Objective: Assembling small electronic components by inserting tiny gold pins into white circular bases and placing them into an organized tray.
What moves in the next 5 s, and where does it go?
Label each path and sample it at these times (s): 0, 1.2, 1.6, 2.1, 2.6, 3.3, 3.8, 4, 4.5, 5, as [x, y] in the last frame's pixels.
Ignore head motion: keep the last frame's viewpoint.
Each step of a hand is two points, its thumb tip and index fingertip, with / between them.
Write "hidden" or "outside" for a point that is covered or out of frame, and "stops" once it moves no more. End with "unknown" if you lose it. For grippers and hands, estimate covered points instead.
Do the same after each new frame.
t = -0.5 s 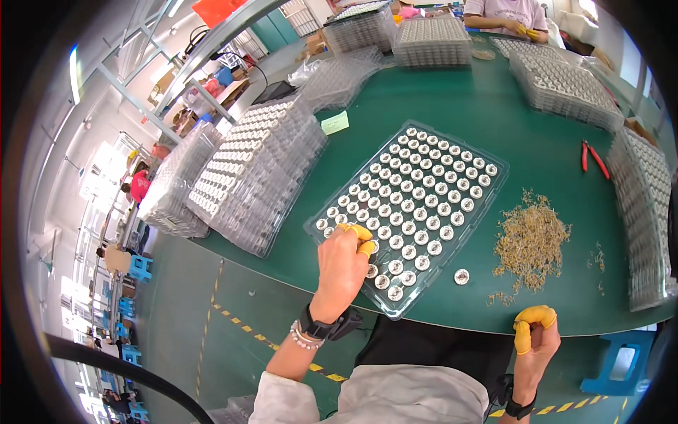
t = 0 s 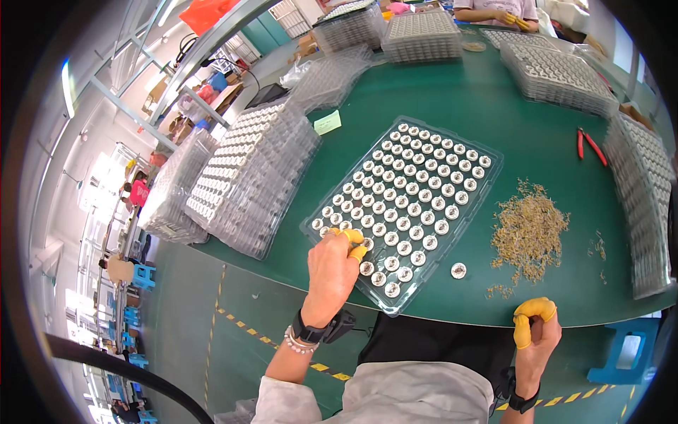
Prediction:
white circular base: [391, 263] [468, 323] [465, 322] [482, 333] [482, 331] [478, 327] [468, 322] [469, 322] [475, 325] [475, 327]
left hand: [357, 249]/[355, 239] [474, 325]/[475, 316] [475, 329]/[475, 317] [480, 338]/[485, 325] [479, 336]/[484, 325] [475, 333]/[480, 320] [466, 317]/[476, 310] [468, 319]/[479, 310] [474, 325]/[483, 312] [475, 327]/[485, 313]
right hand: [518, 316]/[524, 314] [492, 328]/[502, 322] [488, 327]/[499, 323] [495, 332]/[500, 329] [494, 330]/[501, 327] [493, 328]/[505, 319] [517, 305]/[523, 302] [524, 307]/[530, 302] stops

